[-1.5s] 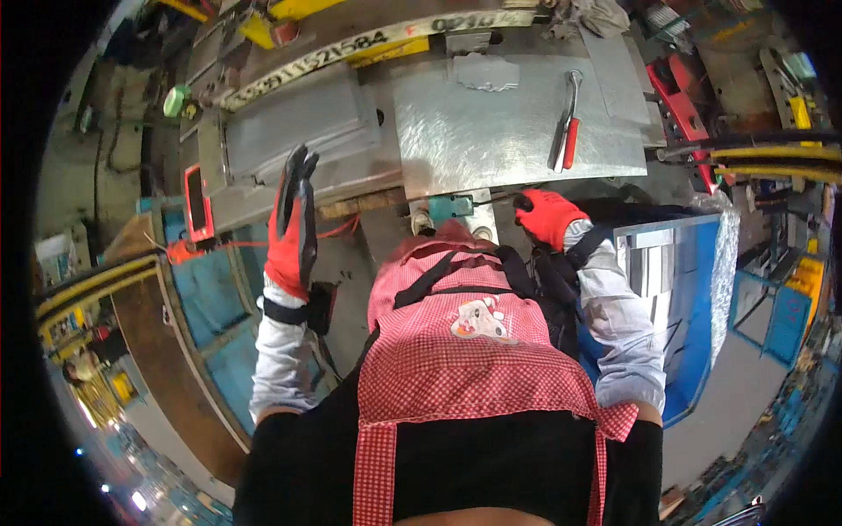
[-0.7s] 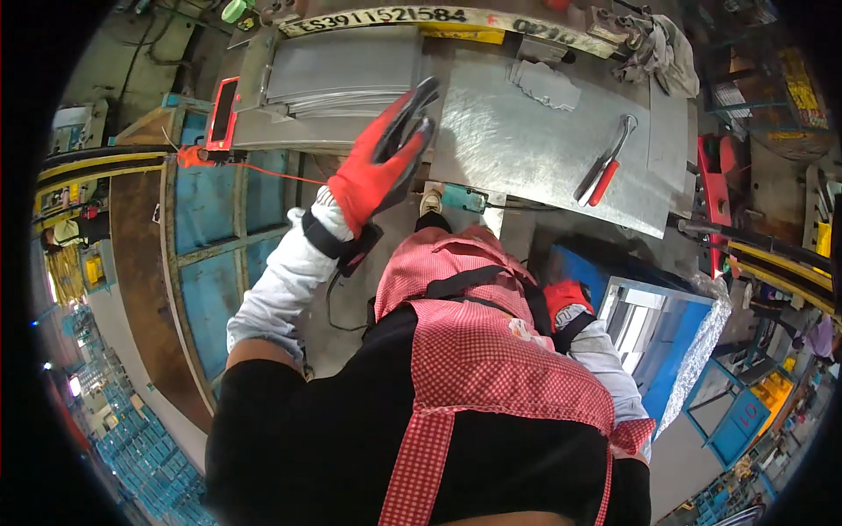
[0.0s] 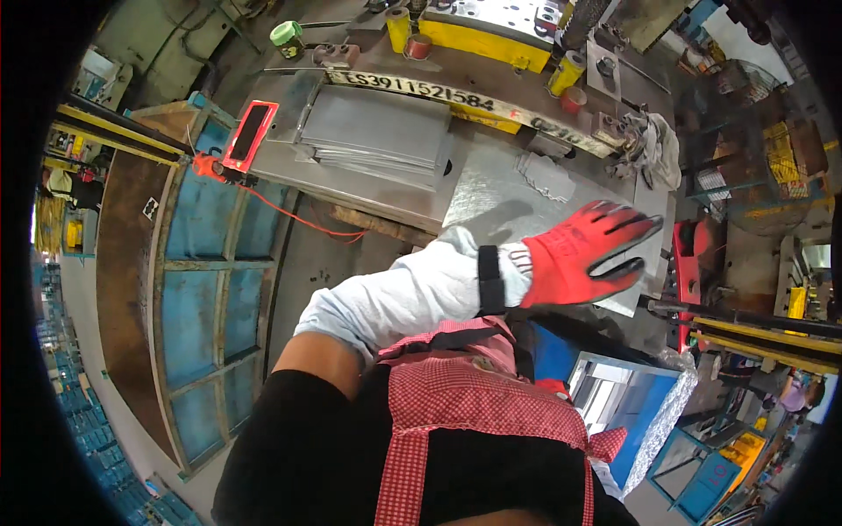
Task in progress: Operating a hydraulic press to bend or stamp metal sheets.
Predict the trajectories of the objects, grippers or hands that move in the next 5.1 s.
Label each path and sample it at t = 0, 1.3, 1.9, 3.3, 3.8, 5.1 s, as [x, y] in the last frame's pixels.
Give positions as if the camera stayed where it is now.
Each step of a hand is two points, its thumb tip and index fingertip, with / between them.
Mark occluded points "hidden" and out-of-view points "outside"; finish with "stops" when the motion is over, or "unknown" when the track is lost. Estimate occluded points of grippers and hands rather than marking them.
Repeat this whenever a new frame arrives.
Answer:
red-handled metal pickup tool: hidden [458, 222] [402, 227] [468, 192] [503, 171] [549, 150]
rectangular metal sheet: [375, 125] [375, 125] [375, 125] [376, 134] [503, 63] [484, 40]
left hand: [623, 268]/[647, 218] [414, 181]/[449, 167] [364, 184]/[384, 166] [366, 167]/[367, 148] [461, 73]/[467, 62] [452, 59]/[479, 63]
right hand: [533, 375]/[539, 370] [464, 261]/[475, 228] [411, 263]/[412, 235] [478, 231]/[482, 207] [489, 228]/[494, 190] [522, 193]/[540, 158]

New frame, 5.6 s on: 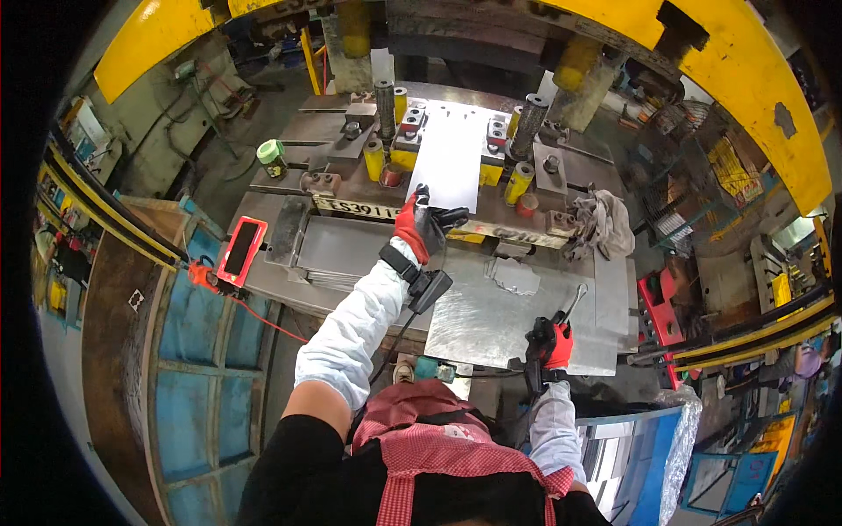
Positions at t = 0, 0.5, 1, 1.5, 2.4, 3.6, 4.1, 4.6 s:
red-handled metal pickup tool: [567, 314] [567, 312] [569, 312] [566, 314] [568, 314] [563, 312] [551, 299] [480, 147]
rectangular metal sheet: [447, 160] [452, 159] [451, 187] [448, 160] [450, 157] [442, 157] [448, 158] [453, 165]
left hand: [426, 186]/[444, 185] [424, 182]/[442, 177] [414, 197]/[425, 187] [416, 180]/[432, 175] [424, 183]/[438, 177] [410, 177]/[426, 181] [422, 183]/[436, 176] [427, 184]/[445, 188]
right hand: [550, 323]/[555, 316] [552, 320]/[554, 313] [554, 318]/[558, 306] [553, 321]/[556, 309] [553, 322]/[559, 308] [548, 320]/[555, 307] [536, 327]/[546, 304] [474, 165]/[469, 156]

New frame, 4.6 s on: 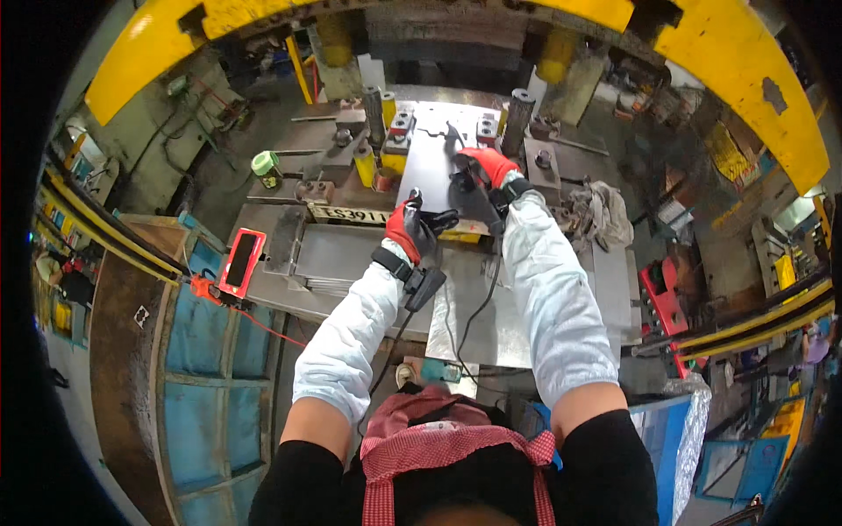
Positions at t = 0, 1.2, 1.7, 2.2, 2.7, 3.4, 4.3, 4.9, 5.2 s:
red-handled metal pickup tool: [463, 149] [545, 317] [564, 331] [559, 327] [558, 326] [558, 327] [568, 326] [462, 145] [548, 280]
rectangular metal sheet: [437, 168] [433, 146] stops
small stamped metal piece: [437, 118] [507, 274] stops
small stamped metal piece: hidden hidden hidden hidden hidden hidden hidden [431, 122] [515, 226]
left hand: [413, 189]/[432, 192] [412, 162]/[429, 161] [388, 338]/[377, 311] [375, 340]/[373, 317] unknown
right hand: [459, 167]/[453, 158] [540, 334]/[532, 332] [564, 337]/[552, 325] [558, 336]/[548, 326] [556, 329]/[550, 319] [554, 332]/[546, 323] [554, 337]/[552, 320] [470, 166]/[466, 169] [539, 309]/[537, 291]

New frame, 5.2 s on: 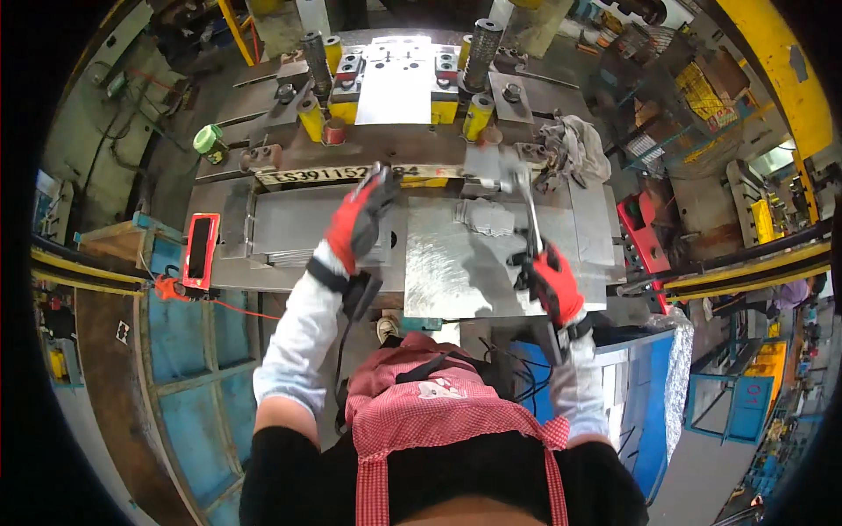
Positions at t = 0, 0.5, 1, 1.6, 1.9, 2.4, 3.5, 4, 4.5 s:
red-handled metal pickup tool: [533, 224] [525, 261] [506, 232] [465, 272] [461, 138] [449, 99] [563, 271] stops
rectangular metal sheet: [395, 88] [374, 95] [359, 215] [408, 251] [416, 127] [397, 87] stops
small stamped metal piece: [491, 164] [490, 212] hidden hidden hidden hidden [489, 256] stops
left hand: [379, 185]/[389, 174] [355, 154]/[356, 146] [293, 201]/[297, 186] [326, 186]/[348, 168] [360, 191]/[392, 185] [371, 133]/[395, 126] [362, 137]/[383, 132] stops
right hand: [526, 256]/[521, 235] [518, 286]/[521, 273] [511, 274]/[515, 232] [480, 315]/[472, 266] [460, 165]/[452, 151] [444, 127]/[448, 134] [553, 275]/[544, 267] stops

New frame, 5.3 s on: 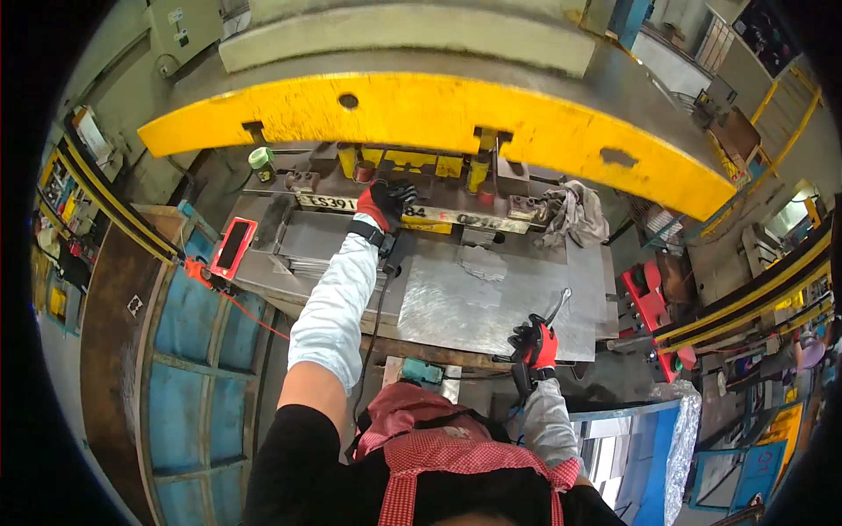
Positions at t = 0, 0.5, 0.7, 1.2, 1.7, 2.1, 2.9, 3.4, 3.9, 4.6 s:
red-handled metal pickup tool: [550, 320] [549, 319] [549, 316] [502, 320] [499, 295] [450, 165] [507, 290] [496, 287] [484, 285] [411, 244]
rectangular metal sheet: [412, 144] [412, 143] [409, 144] [414, 146] [409, 147] [402, 148] [332, 252] [175, 334] hidden hidden
small stamped metal piece: [479, 295] [479, 295] [479, 295] [475, 287] [474, 263] [455, 251] hidden hidden hidden hidden
small stamped metal piece: hidden hidden hidden hidden hidden [407, 127] [471, 262] [477, 261] stops
left hand: [381, 177]/[401, 177] [380, 175]/[396, 174] [380, 173]/[395, 173] [383, 174]/[402, 177] [385, 182]/[394, 176] [379, 183]/[401, 180] [300, 298]/[313, 292] [178, 399]/[188, 385] [267, 296]/[282, 285] [332, 270]/[346, 255]
right hand: [539, 322]/[535, 317] [537, 321]/[533, 317] [536, 320]/[533, 315] [497, 333]/[493, 329] [494, 304]/[490, 305] [454, 193]/[455, 189] [507, 310]/[504, 301] [536, 300]/[530, 298] [483, 317]/[480, 289] [416, 271]/[420, 249]

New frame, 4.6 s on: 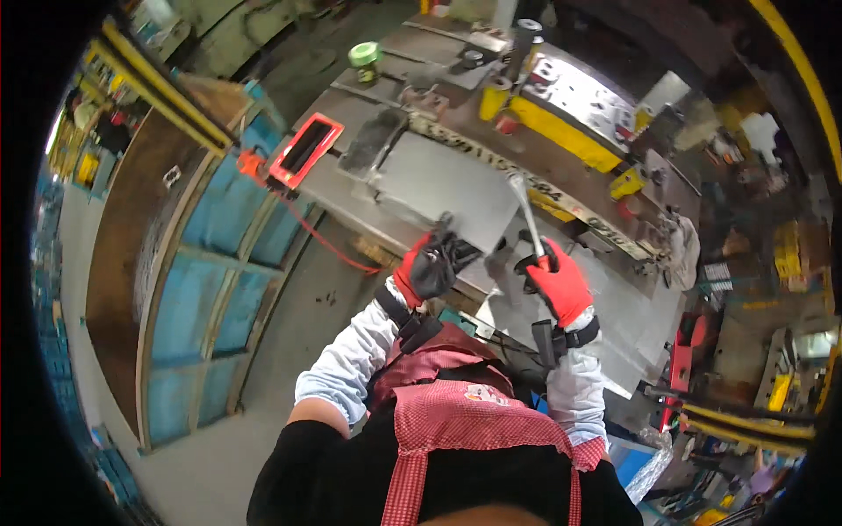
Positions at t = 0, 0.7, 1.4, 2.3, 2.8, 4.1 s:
red-handled metal pickup tool: [533, 231] [593, 249] [599, 224] [613, 345] [618, 351] [611, 349]
rectangular metal sheet: [445, 191] [592, 143] [587, 124] [586, 139] [573, 166] [579, 135]
left hand: [431, 229]/[450, 213] [543, 139]/[549, 143] [548, 153]/[563, 159] [545, 142]/[561, 144] [550, 134]/[558, 128] [540, 140]/[551, 144]
right hand: [530, 268]/[539, 240] [582, 286]/[581, 264] [592, 255]/[585, 259] [604, 350]/[599, 340] stops

